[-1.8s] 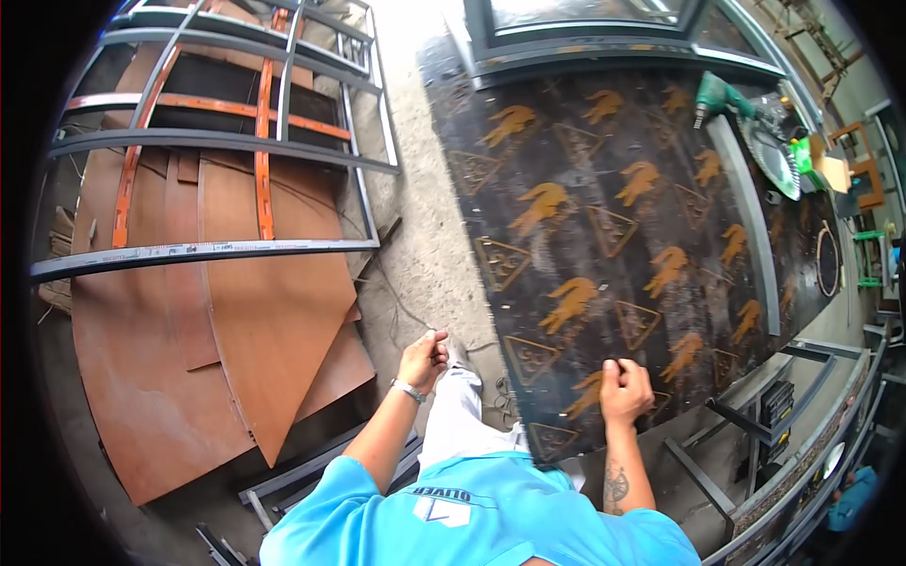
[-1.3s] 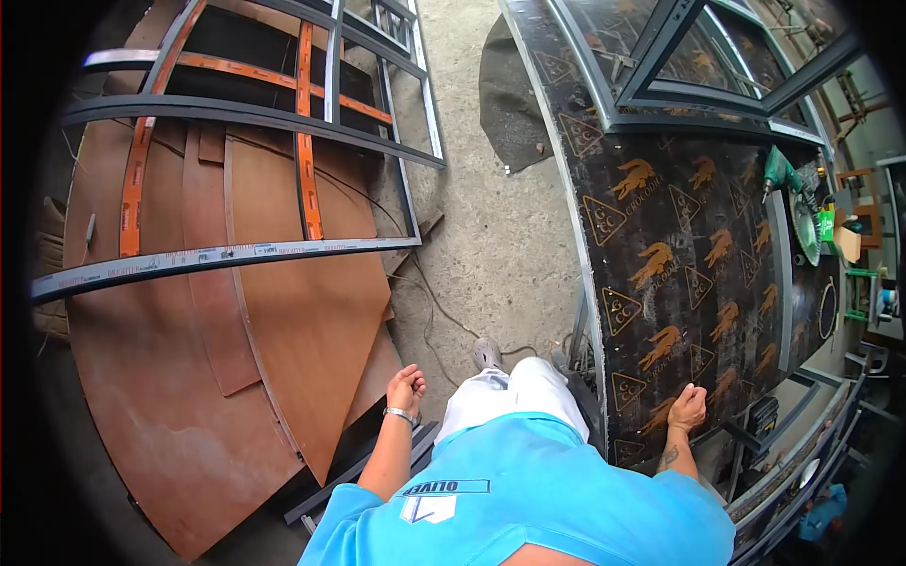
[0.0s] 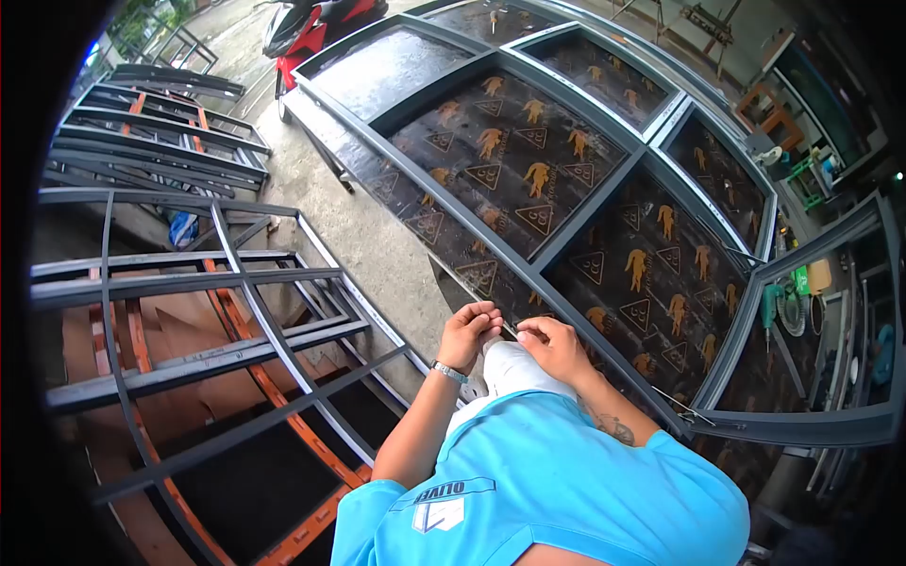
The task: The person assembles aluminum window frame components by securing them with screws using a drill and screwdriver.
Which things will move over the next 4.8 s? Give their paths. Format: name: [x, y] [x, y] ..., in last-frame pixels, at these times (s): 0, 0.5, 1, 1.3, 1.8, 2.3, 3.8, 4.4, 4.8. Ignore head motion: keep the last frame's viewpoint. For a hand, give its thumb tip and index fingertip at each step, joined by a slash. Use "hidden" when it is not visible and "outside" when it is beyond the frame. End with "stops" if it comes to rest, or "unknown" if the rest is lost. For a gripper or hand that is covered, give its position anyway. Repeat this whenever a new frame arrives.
yellow and black screwdriver: [494, 20] [494, 20] [494, 20] [494, 20] [490, 16] [465, 66] [632, 336] [612, 258] [535, 187]
left hand: [484, 314]/[490, 305] [433, 152]/[438, 147] [434, 119]/[444, 121] [398, 105]/[411, 104] [401, 97]/[411, 97] [405, 94]/[412, 91] [507, 165]/[518, 161] [616, 262]/[623, 269] [541, 200]/[542, 190]
right hand: [522, 337]/[523, 327] [513, 120]/[516, 112] [466, 25]/[467, 28] [483, 24]/[486, 28] [488, 21]/[490, 25] [530, 44]/[520, 44] [613, 334]/[625, 330] [613, 280]/[633, 259] unknown

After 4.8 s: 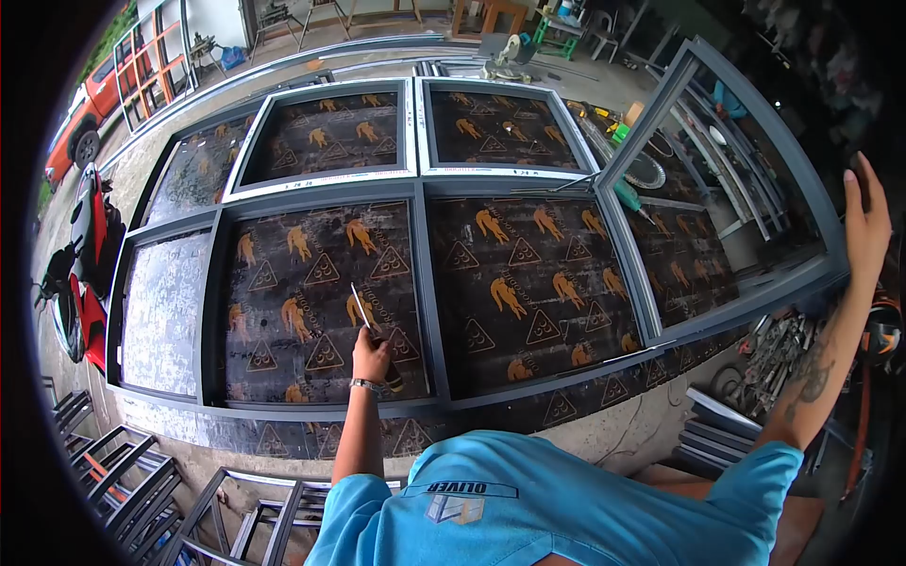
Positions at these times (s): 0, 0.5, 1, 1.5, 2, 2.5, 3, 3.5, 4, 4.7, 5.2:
yellow and black screwdriver: [371, 333] [374, 321] [372, 320] [386, 324] [389, 336] [392, 333] [406, 329] [399, 342] stops
gray hinged aluminum window sash: [715, 198] [695, 191] [699, 195] [718, 205] stops
left hand: [387, 342]/[379, 329] [382, 343]/[373, 331] [383, 343]/[372, 329] [392, 351]/[378, 331] [403, 348]/[384, 336] [408, 338]/[393, 328] [437, 348]/[428, 338] [443, 354]/[431, 334] [443, 385]/[430, 369] [445, 392]/[436, 374] [451, 364]/[442, 348]
right hand: [845, 176]/[854, 158] [788, 163]/[801, 143] [784, 163]/[800, 145] [593, 252]/[610, 236] [614, 252]/[623, 236] [621, 251]/[629, 236] [604, 274]/[610, 260] [539, 384]/[540, 368] [520, 387]/[524, 365] [501, 410]/[467, 400] [573, 333]/[565, 330]

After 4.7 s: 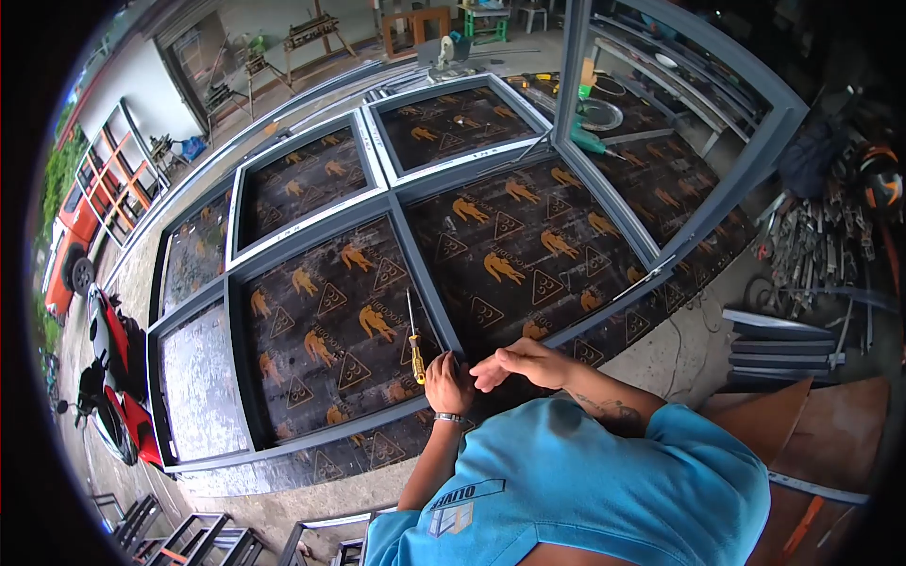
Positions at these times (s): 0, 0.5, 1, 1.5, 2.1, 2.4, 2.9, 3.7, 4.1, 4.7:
green corded electric drill: [587, 140] [587, 140] [587, 140] [585, 141] [542, 70] [537, 88] [465, 119] [570, 195] [520, 218] [500, 218]
left hand: [464, 367]/[451, 353] [462, 339]/[449, 328] [497, 216]/[491, 208] [501, 212]/[493, 210] [533, 72]/[524, 85] [532, 76]/[528, 83] [471, 134]/[487, 120] [482, 172]/[473, 177] [504, 158]/[509, 144] [497, 161]/[503, 148]
right hand: [500, 354]/[471, 357] [564, 275]/[557, 275] [592, 135]/[593, 135] [587, 149]/[589, 128] [557, 78]/[552, 60] [561, 88]/[554, 68] [517, 140]/[527, 115] [565, 214]/[561, 197] [514, 224]/[512, 217] [491, 222]/[495, 217]

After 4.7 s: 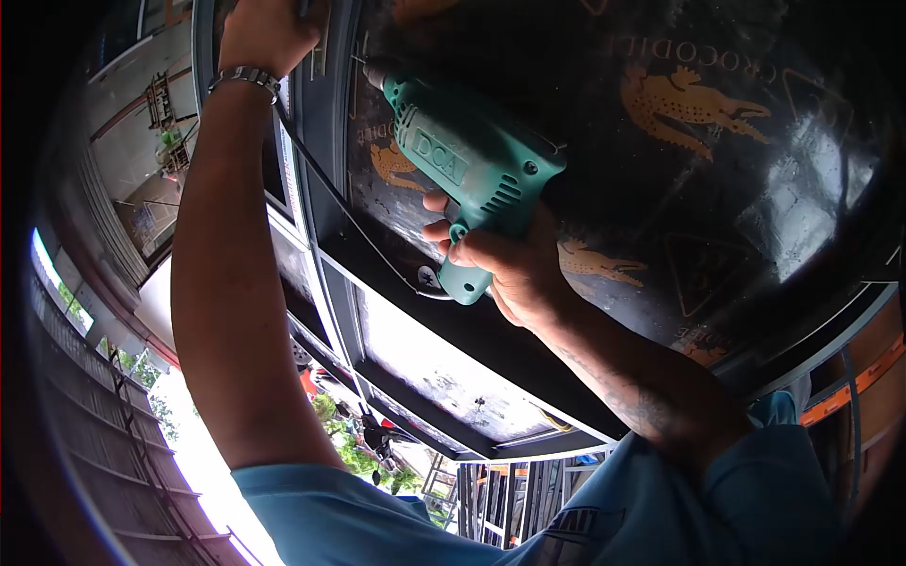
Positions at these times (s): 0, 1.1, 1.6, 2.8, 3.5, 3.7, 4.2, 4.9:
green corded electric drill: [464, 163] [420, 149] [420, 152] [416, 153] [414, 151] [415, 154] [418, 153] [426, 139]
right hand: [452, 251]/[452, 177] [431, 245]/[420, 177] [436, 244]/[423, 178] [429, 241]/[427, 177] [427, 235]/[426, 169] [428, 241]/[432, 164] [427, 240]/[426, 177] [431, 233]/[420, 182]

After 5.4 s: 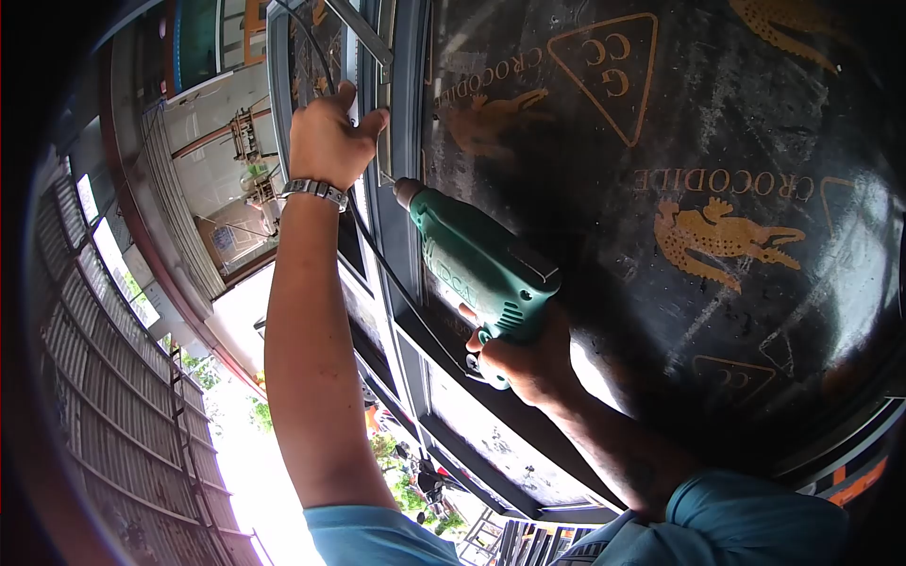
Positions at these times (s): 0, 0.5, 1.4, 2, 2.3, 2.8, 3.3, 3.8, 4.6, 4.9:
green corded electric drill: [481, 262] [482, 263] [473, 262] [479, 260] [480, 258] [484, 257] [480, 259] [480, 257] [597, 209] [666, 134]
right hand: [487, 350]/[480, 285] [487, 348]/[479, 289] [479, 342]/[474, 298] [481, 345]/[475, 288] [478, 347]/[474, 290] [481, 348]/[475, 289] [480, 347]/[475, 289] [472, 345]/[478, 279] [538, 324]/[545, 241] [648, 292]/[707, 213]

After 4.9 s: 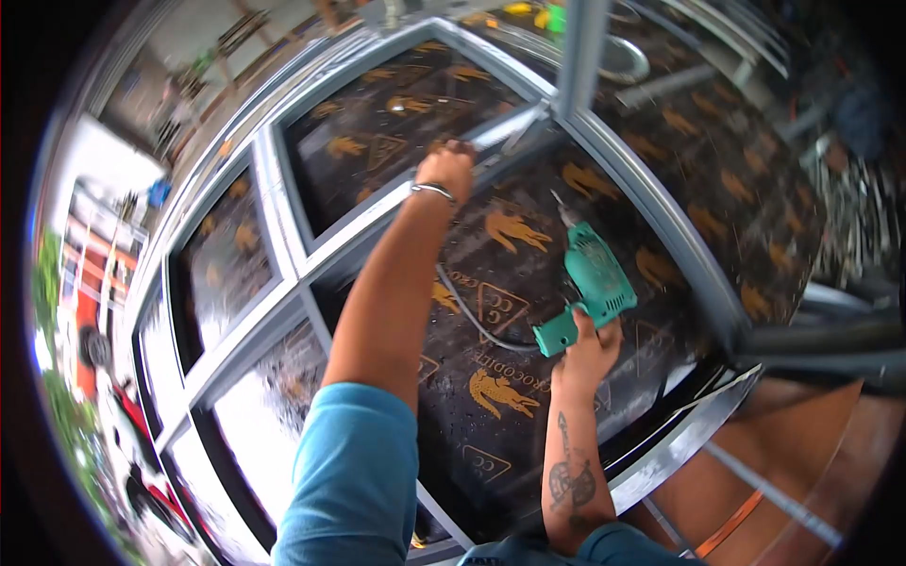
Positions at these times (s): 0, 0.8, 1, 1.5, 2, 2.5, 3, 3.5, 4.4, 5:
yellow and black screwdriver: [416, 539] [385, 511] [369, 517] [413, 543] [468, 449] [495, 303] [504, 254] [499, 255] [489, 255] [491, 254]
small metal screw: hidden hidden hidden hidden [390, 383] [445, 218] [465, 180] [463, 191] [452, 205] [455, 203]
left hand: [474, 183]/[464, 159] [321, 535]/[323, 530] [321, 524]/[318, 517] [322, 494]/[332, 493] [371, 374]/[382, 374] [442, 236]/[447, 238] [431, 215]/[418, 184] [430, 205]/[424, 182] [433, 197]/[425, 182] [432, 198]/[425, 182]
right hand: [582, 315]/[606, 301] [387, 541]/[374, 506] [380, 551]/[363, 511] outside/[429, 554] [488, 483]/[487, 453] [506, 334]/[510, 316] [510, 280]/[520, 266] [506, 282]/[515, 266] [499, 281]/[504, 263] [500, 280]/[507, 263]

